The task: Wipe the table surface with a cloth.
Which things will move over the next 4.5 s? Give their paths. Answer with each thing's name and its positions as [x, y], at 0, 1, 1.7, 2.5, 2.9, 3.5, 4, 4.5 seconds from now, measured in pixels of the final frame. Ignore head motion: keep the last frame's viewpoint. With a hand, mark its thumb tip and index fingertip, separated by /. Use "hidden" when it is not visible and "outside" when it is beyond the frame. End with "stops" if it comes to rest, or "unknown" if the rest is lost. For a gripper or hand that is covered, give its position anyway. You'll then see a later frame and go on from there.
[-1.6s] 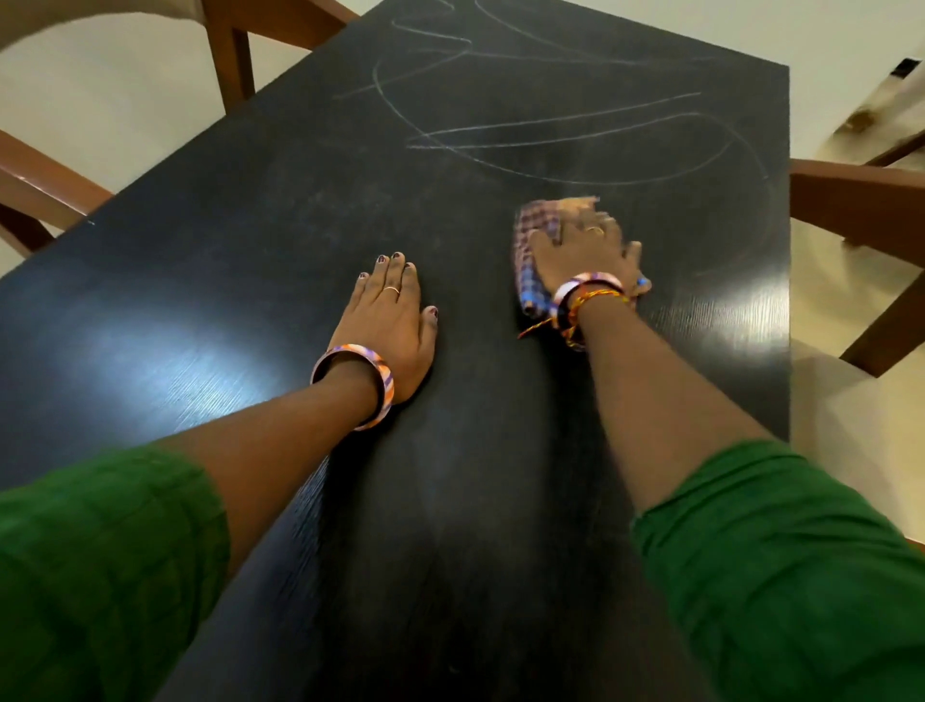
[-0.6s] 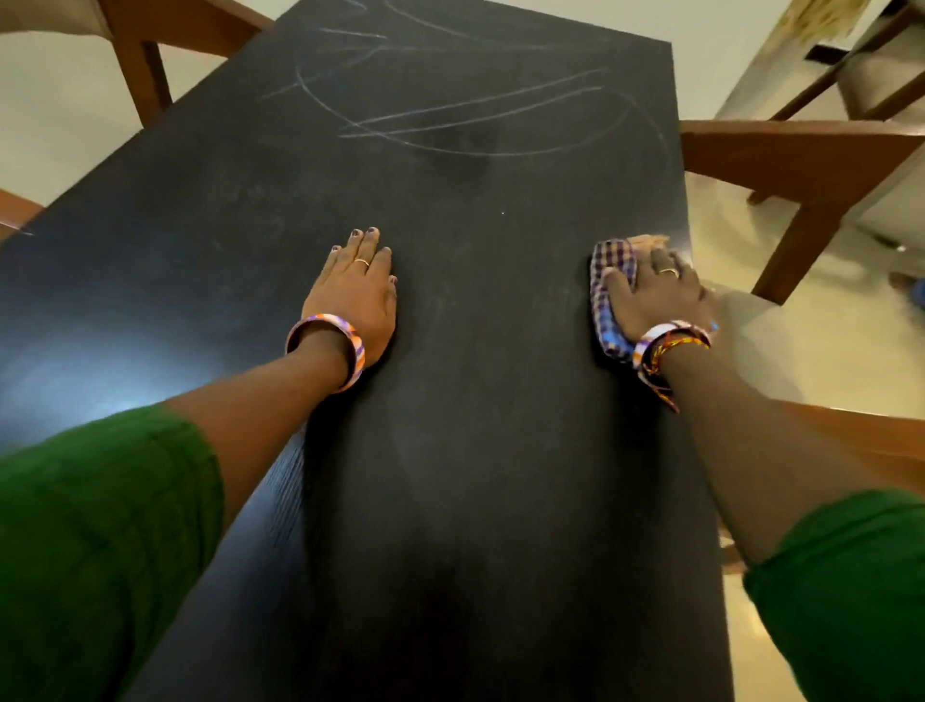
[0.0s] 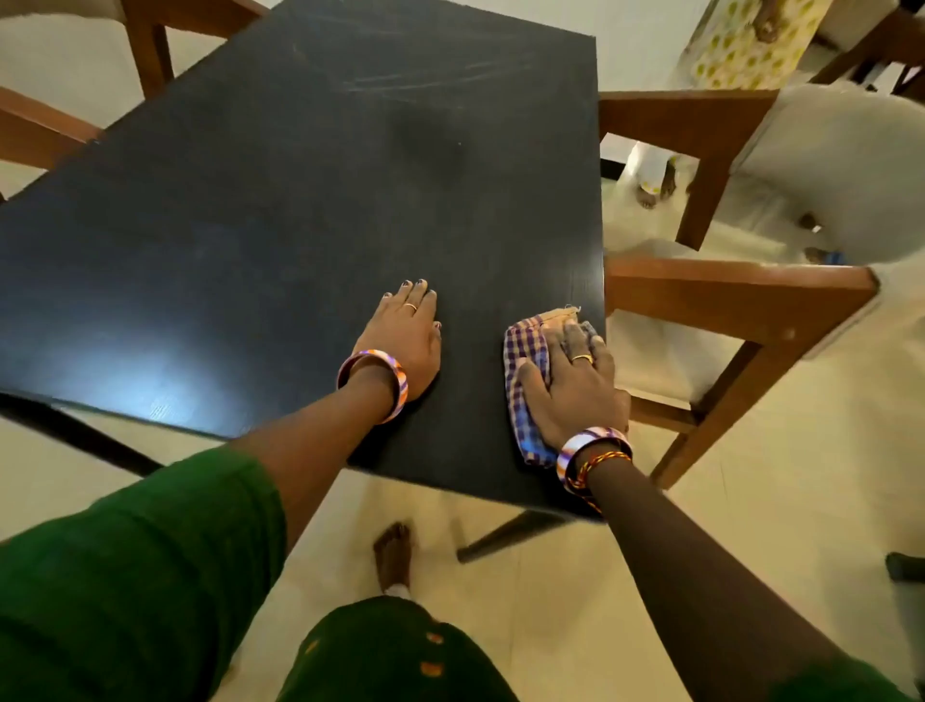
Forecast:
checkered cloth: [549, 379] [395, 307] [464, 207] [470, 163] [218, 126] [248, 222] [260, 278] [55, 230]
left hand: [435, 319]/[425, 281] [262, 280]/[221, 239] [303, 150]/[279, 125] [282, 146]/[286, 130] [112, 186]/[103, 157] [48, 284]/[30, 253] [37, 317]/[16, 286] outside
right hand: [525, 357]/[552, 322] [363, 290]/[383, 254] [452, 179]/[478, 167] [445, 138]/[474, 137] [175, 112]/[199, 100] [227, 205]/[249, 185] [219, 267]/[249, 229] outside/[1, 198]

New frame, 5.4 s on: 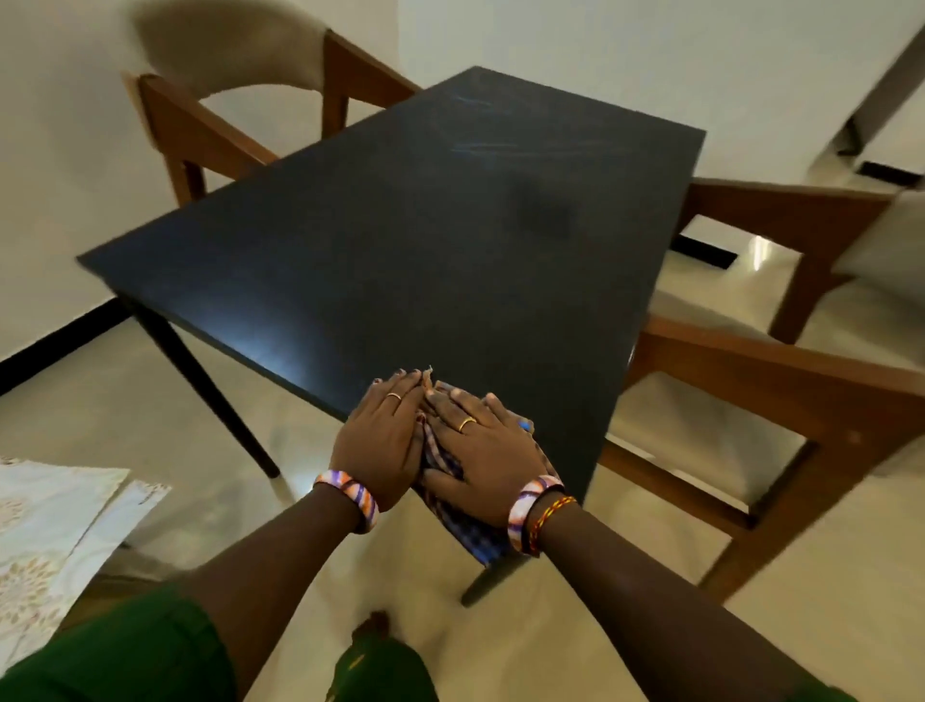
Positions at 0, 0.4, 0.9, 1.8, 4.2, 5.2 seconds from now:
checkered cloth: [470, 466] [572, 414] [620, 311] outside [668, 130] [638, 129]
left hand: [430, 414]/[420, 401] [544, 355]/[542, 326] [590, 286]/[571, 267] outside [674, 158]/[680, 184] [695, 156]/[692, 178]
right hand: [416, 461]/[414, 399] [549, 387]/[542, 348] [602, 287]/[599, 269] outside [684, 130]/[657, 132] [658, 132]/[641, 132]

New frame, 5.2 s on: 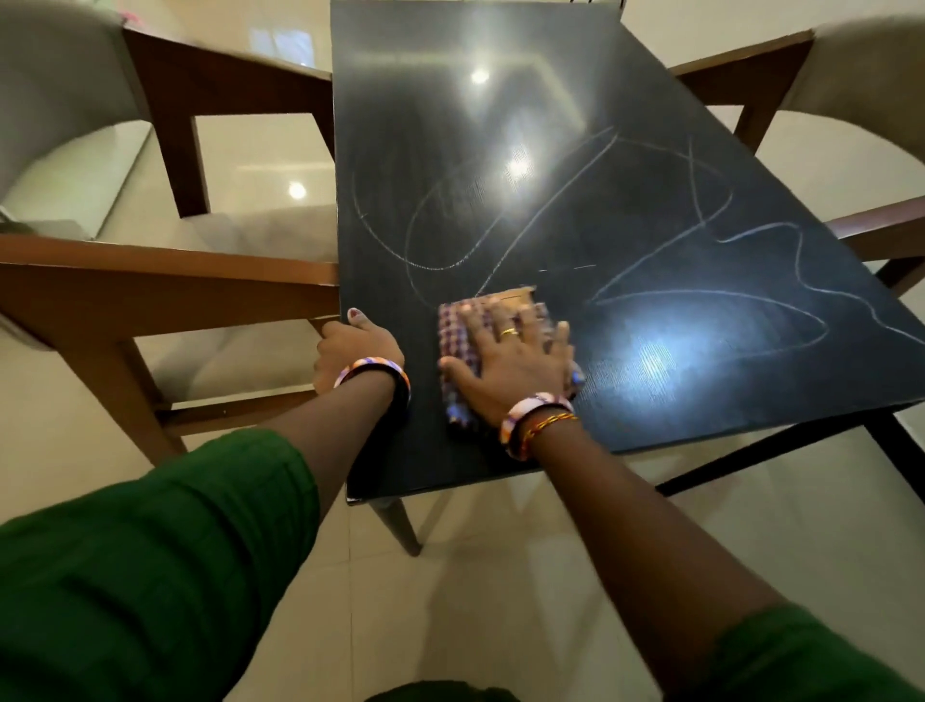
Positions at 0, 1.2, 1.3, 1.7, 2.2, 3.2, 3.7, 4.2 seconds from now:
checkered cloth: [491, 350] [473, 350] [478, 352] [441, 385] [504, 393] [459, 286] [520, 272] [571, 205]
left hand: [345, 310]/[335, 333] [347, 311]/[341, 334] [346, 312]/[341, 334] [358, 318]/[364, 342] [362, 324]/[360, 334] [342, 263]/[338, 287] [342, 246]/[335, 279] [334, 198]/[334, 228]
right hand: [448, 355]/[470, 302] [432, 355]/[450, 302] [453, 354]/[470, 301] [384, 398]/[411, 342] [453, 387]/[485, 335] [426, 274]/[459, 240] [477, 258]/[513, 231] [541, 193]/[567, 172]

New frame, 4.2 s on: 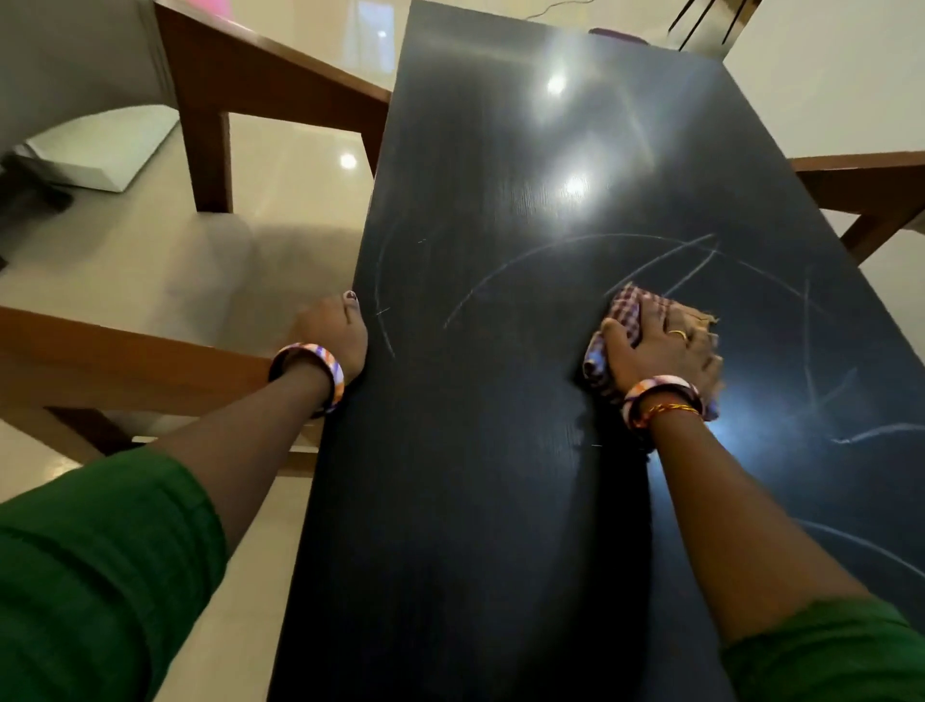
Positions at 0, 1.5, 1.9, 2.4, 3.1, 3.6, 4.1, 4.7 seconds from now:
checkered cloth: [645, 344] [407, 238] [410, 213] [394, 214] [393, 205] [373, 333] [318, 687] outside
left hand: [347, 285]/[343, 311] [347, 288]/[350, 325] [348, 289]/[350, 324] [342, 293]/[350, 318] [347, 291]/[353, 323] [325, 432]/[334, 416] outside outside
right hand: [610, 323]/[649, 297] [369, 245]/[381, 203] [366, 207]/[383, 173] [348, 209]/[363, 176] [349, 194]/[364, 170] [319, 339]/[334, 299] outside/[269, 615] outside/[671, 677]

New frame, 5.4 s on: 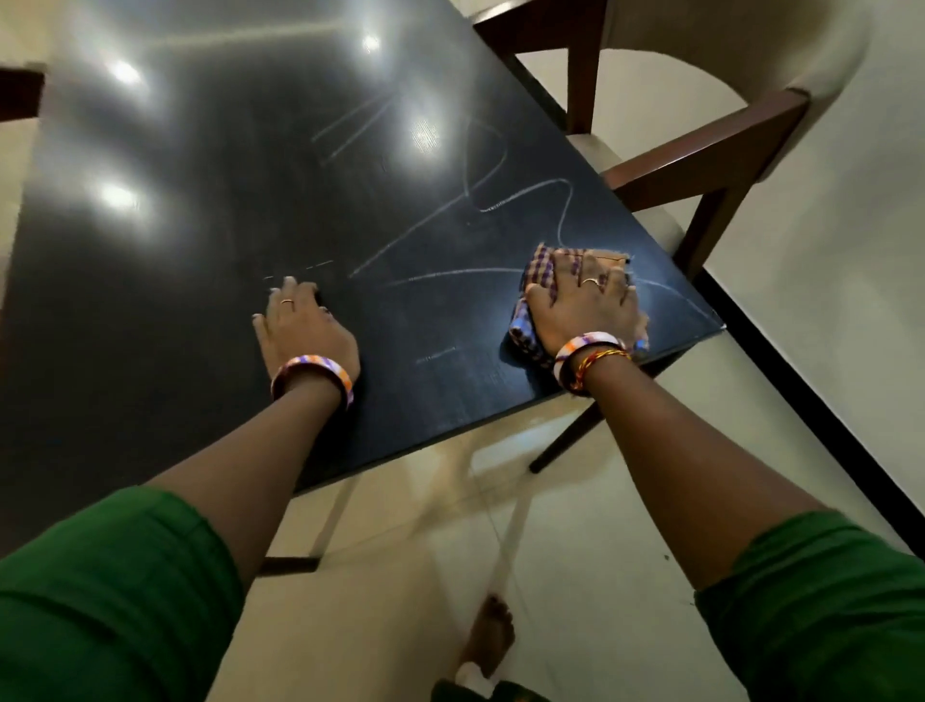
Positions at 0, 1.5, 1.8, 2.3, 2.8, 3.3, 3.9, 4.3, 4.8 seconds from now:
checkered cloth: [569, 300] [625, 287] [425, 315] [654, 291] [664, 292] [484, 313] [391, 305] [531, 239] [386, 249]
left hand: [322, 312]/[311, 289] [316, 309]/[300, 277] [313, 311]/[302, 277] [316, 308]/[301, 279] [318, 308]/[300, 276] [317, 310]/[299, 276] [282, 321]/[224, 297] [263, 313]/[225, 290] [244, 269]/[227, 245]
right hand: [537, 284]/[565, 251] [594, 268]/[623, 242] [391, 320]/[398, 271] [635, 264]/[671, 248] [658, 257]/[691, 259] [465, 304]/[477, 256] [368, 314]/[369, 271] [496, 229]/[514, 208] [355, 249]/[358, 221]

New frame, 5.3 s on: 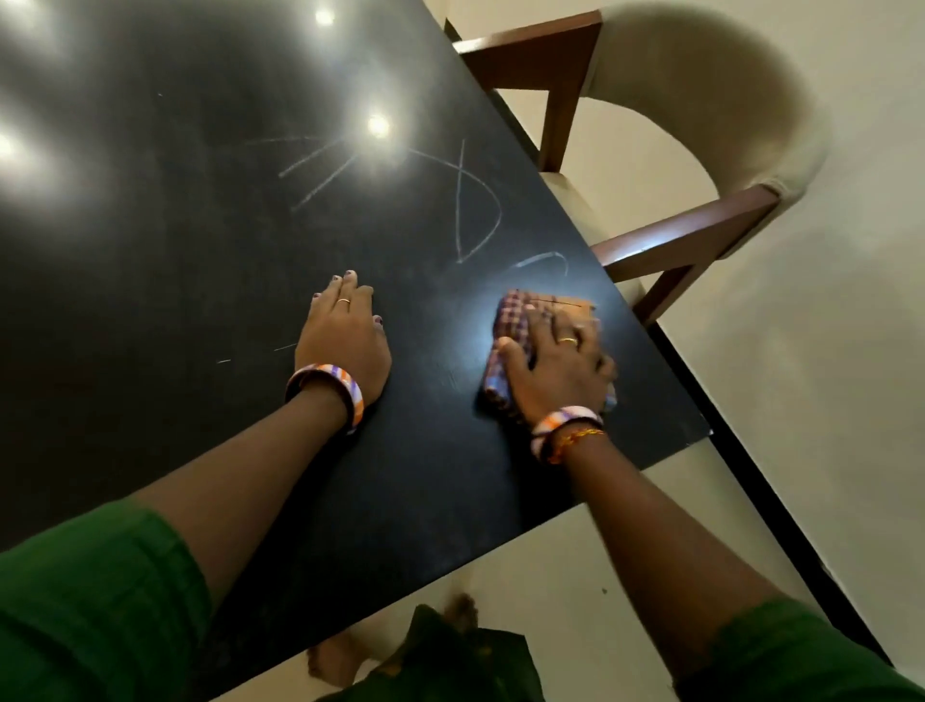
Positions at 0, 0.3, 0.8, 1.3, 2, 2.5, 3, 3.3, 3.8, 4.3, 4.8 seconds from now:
checkered cloth: [541, 350] [539, 297] [463, 264] [444, 225] [423, 209] [484, 182] [477, 156] [429, 236] [318, 171] [271, 156] [343, 148]
left hand: [375, 310]/[365, 274] [410, 287]/[404, 259] [389, 253]/[384, 221] [371, 246]/[345, 223] [331, 236]/[270, 226] [333, 237]/[272, 227] [336, 239]/[271, 228] [350, 242]/[285, 214] [154, 202]/[121, 180] [144, 201]/[108, 172] outside
right hand: [496, 337]/[521, 301] [512, 291]/[524, 254] [447, 276]/[431, 241] [416, 227]/[407, 192] [412, 210]/[391, 178] [459, 172]/[468, 147] [452, 146]/[468, 128] [395, 240]/[404, 211] [281, 185]/[281, 152] [230, 151]/[243, 121] [289, 134]/[313, 111]

